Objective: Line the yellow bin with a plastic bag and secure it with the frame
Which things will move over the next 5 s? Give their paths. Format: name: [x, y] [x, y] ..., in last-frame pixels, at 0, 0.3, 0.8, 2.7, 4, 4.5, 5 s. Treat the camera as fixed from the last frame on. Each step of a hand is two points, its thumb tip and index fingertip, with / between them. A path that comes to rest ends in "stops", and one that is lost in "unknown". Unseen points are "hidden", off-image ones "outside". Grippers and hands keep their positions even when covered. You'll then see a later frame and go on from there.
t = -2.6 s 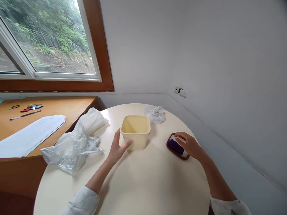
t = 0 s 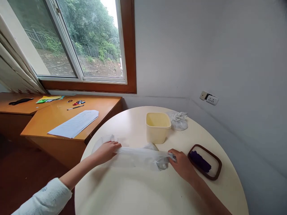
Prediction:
white plastic liner bag: [137, 158] [146, 154] [140, 161] [156, 104] [161, 120] [155, 127] [155, 133]
left hand: [116, 152]/[120, 153] [113, 144]/[115, 147] [117, 149]/[121, 152] [158, 114]/[153, 110] [130, 117]/[133, 116] [136, 118]/[137, 118] [146, 122]/[145, 121]
right hand: [171, 158]/[167, 157] [182, 151]/[182, 154] [152, 176]/[153, 153] unknown

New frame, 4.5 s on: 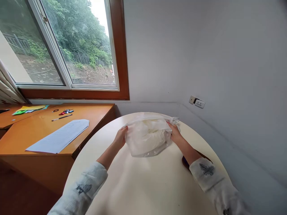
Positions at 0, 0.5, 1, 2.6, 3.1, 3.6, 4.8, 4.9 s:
yellow plastic bin: [149, 135] [149, 135] [149, 135] [148, 150] [148, 150] [147, 152] stops
white plastic liner bag: [149, 135] [149, 141] [148, 145] [146, 148] [146, 145] [147, 147] [148, 156] [148, 156]
left hand: [130, 126]/[131, 127] [140, 129]/[139, 129] [131, 134]/[130, 131] [142, 167]/[142, 171] [146, 170]/[145, 174] [145, 169]/[147, 172] [143, 163]/[136, 163] [144, 164]/[137, 163]

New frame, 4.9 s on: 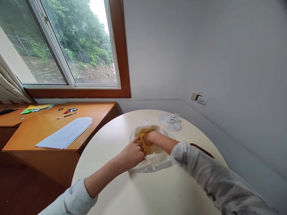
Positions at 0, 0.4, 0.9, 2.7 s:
left hand: [145, 158]/[139, 157] [139, 154]/[135, 153] [159, 157]/[150, 156] [157, 163]/[151, 160]

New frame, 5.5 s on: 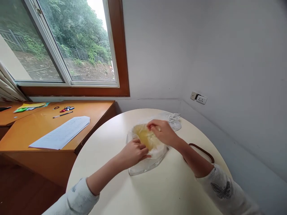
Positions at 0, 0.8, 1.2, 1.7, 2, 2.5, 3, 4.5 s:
yellow plastic bin: [147, 143] [148, 141] [147, 142] [144, 138] stops
white plastic liner bag: [148, 150] [148, 144] [147, 146] [149, 141] stops
purple cloth: hidden [194, 156] [194, 156] [194, 156] [194, 156] [194, 156] [191, 157] [177, 124]
brown bin frame: [199, 156] [199, 156] [199, 156] [199, 156] [198, 155] [197, 147] [164, 146] [141, 126]
right hand: [152, 126]/[146, 128] [161, 133]/[157, 129] [160, 135]/[159, 129] [199, 163]/[196, 160] [193, 165]/[190, 163] [193, 168]/[190, 164] [194, 161]/[192, 154] [181, 111]/[184, 113]

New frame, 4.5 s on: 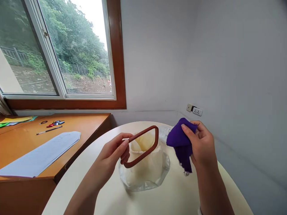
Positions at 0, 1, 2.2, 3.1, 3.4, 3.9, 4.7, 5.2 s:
purple cloth: [182, 142] [142, 150] [150, 160] [154, 163] [156, 166] [137, 155] [176, 181] [176, 181]
brown bin frame: [140, 147] [137, 163] [128, 175] [112, 142] [116, 143] [116, 141] [119, 141] [127, 139]
left hand: [128, 140]/[135, 137] [140, 151]/[141, 152] [131, 147]/[126, 160] [94, 132]/[100, 141] [99, 130]/[101, 138] [98, 130]/[102, 136] [100, 130]/[107, 134] [110, 131]/[116, 129]
right hand: [184, 126]/[188, 128] [147, 151]/[136, 144] [147, 147]/[139, 142] [151, 141]/[144, 139] [160, 145]/[157, 142] [141, 157]/[128, 149] [168, 157]/[163, 145] [149, 159]/[143, 145]

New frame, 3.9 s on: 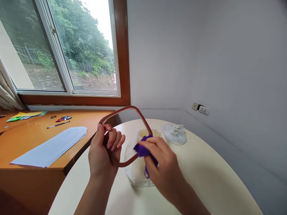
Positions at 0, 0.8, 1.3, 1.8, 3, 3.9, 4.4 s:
purple cloth: [146, 152] [185, 179] stops
brown bin frame: [125, 136] [128, 136] [137, 134] [152, 139] [153, 135] [151, 138] [152, 139]
left hand: [107, 124]/[111, 130] [108, 124]/[116, 129] [119, 126]/[125, 124] [135, 132]/[139, 126] [147, 142]/[143, 125] [146, 142]/[147, 137] [146, 143]/[147, 139]
right hand: [150, 153]/[137, 145] [178, 155]/[172, 143] [159, 156]/[151, 142] [164, 144]/[165, 125] [167, 149]/[165, 126] [165, 147]/[162, 143] [165, 142]/[162, 141]

